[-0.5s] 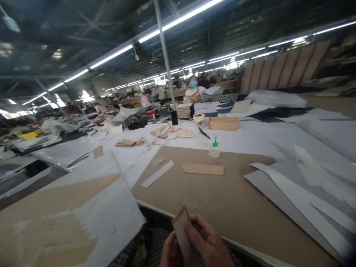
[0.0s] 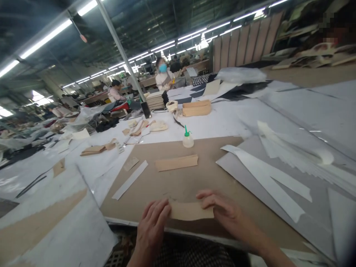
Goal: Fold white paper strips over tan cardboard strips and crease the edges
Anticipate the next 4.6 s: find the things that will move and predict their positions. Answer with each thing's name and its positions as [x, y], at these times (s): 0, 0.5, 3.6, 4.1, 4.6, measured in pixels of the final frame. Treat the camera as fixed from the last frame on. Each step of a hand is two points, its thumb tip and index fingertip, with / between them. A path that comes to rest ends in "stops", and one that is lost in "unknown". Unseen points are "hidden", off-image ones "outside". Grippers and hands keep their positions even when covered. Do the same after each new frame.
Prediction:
folded tan strip with white lining: [190, 211] [184, 210] [184, 158] stops
flat tan strip: hidden hidden [31, 226] [45, 209] hidden
left hand: [162, 217]/[171, 209] [202, 234]/[192, 199] [33, 232]/[27, 232] [46, 215]/[44, 217] [119, 235]/[132, 248]
right hand: [212, 208]/[206, 212] [201, 214]/[195, 198] unknown

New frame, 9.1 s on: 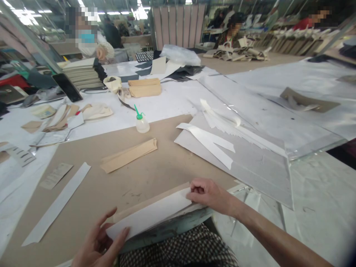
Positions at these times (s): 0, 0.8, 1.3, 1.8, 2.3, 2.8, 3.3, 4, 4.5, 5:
flat tan strip: [150, 202] [150, 201] [150, 200] [150, 200] [157, 196] stops
white paper strip: [151, 213] [151, 210] [151, 210] [151, 210] [157, 206] stops
left hand: [128, 227]/[117, 209] [130, 219]/[121, 206] [129, 219]/[121, 207] [131, 218]/[122, 206] [123, 216]/[121, 206] [123, 219]/[121, 204] [123, 220]/[121, 206] [125, 219]/[123, 209] stops
right hand: [187, 195]/[196, 197] [188, 194]/[194, 196] [187, 194]/[194, 198] [187, 195]/[193, 198] [185, 194]/[192, 198] [182, 195]/[193, 195] [183, 195]/[193, 195] [186, 193]/[192, 195] [186, 192]/[192, 195] [188, 190]/[190, 186]

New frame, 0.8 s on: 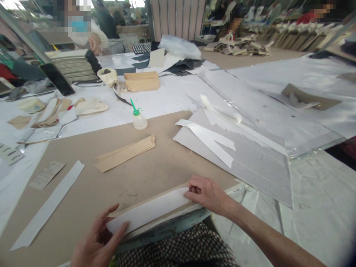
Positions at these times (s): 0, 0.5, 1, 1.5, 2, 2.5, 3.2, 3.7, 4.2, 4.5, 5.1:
flat tan strip: [148, 201] [147, 201] [147, 201] [155, 196] [155, 196] [155, 196] [153, 197] [153, 197] [153, 196] [150, 198] [153, 197]
white paper strip: [149, 211] [149, 211] [149, 211] [155, 207] [156, 206] [156, 206] [154, 208] [154, 207] [154, 206] [152, 208] [155, 206]
left hand: [127, 222]/[117, 207] [126, 221]/[117, 207] [127, 220]/[118, 206] [119, 218]/[117, 206] [119, 221]/[117, 205] [120, 221]/[117, 207] [121, 220]/[119, 209] [121, 219]/[118, 209] [121, 218]/[119, 208] [120, 218]/[114, 208] [117, 241]/[135, 220]
right hand: [187, 194]/[194, 196] [187, 194]/[194, 198] [187, 195]/[193, 198] [184, 193]/[191, 197] [182, 195]/[192, 194] [182, 195]/[192, 194] [186, 193]/[191, 195] [185, 192]/[191, 195] [187, 190]/[189, 186] [188, 191]/[181, 191] [198, 189]/[183, 194]

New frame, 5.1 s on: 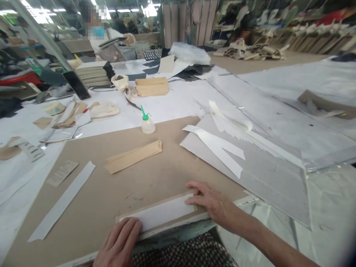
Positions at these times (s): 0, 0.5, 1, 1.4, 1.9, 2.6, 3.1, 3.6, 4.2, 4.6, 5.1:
left hand: [121, 245]/[139, 225] [163, 235]/[170, 224] [189, 220]/[192, 208] stops
right hand: [204, 199]/[188, 203] [215, 209]/[203, 209] [210, 206]/[193, 206] [210, 205]/[192, 204] [208, 205]/[190, 203] [206, 203]/[192, 202] [206, 205]/[191, 205] [205, 205]/[191, 204] [208, 209]/[191, 206] [209, 207]/[194, 210] [211, 203]/[200, 207]

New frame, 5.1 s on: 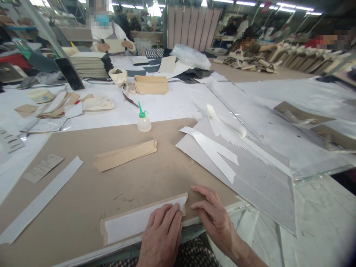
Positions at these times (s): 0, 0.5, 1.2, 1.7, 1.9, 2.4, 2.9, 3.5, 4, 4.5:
left hand: [181, 225]/[183, 212] [176, 216]/[183, 206] [173, 217]/[182, 201] [173, 217]/[182, 201] [173, 217]/[182, 200] [174, 215]/[182, 203] [174, 214]/[181, 203] [174, 214]/[181, 204] [148, 211]/[149, 199] [109, 223]/[105, 227]
right hand: [204, 207]/[193, 211] [200, 207]/[185, 205] [200, 201]/[188, 197] [198, 199]/[184, 195] [193, 201]/[183, 197] [198, 201]/[189, 202] [196, 205]/[182, 204] [194, 206]/[181, 200] [173, 221]/[162, 221] [134, 234]/[119, 233]

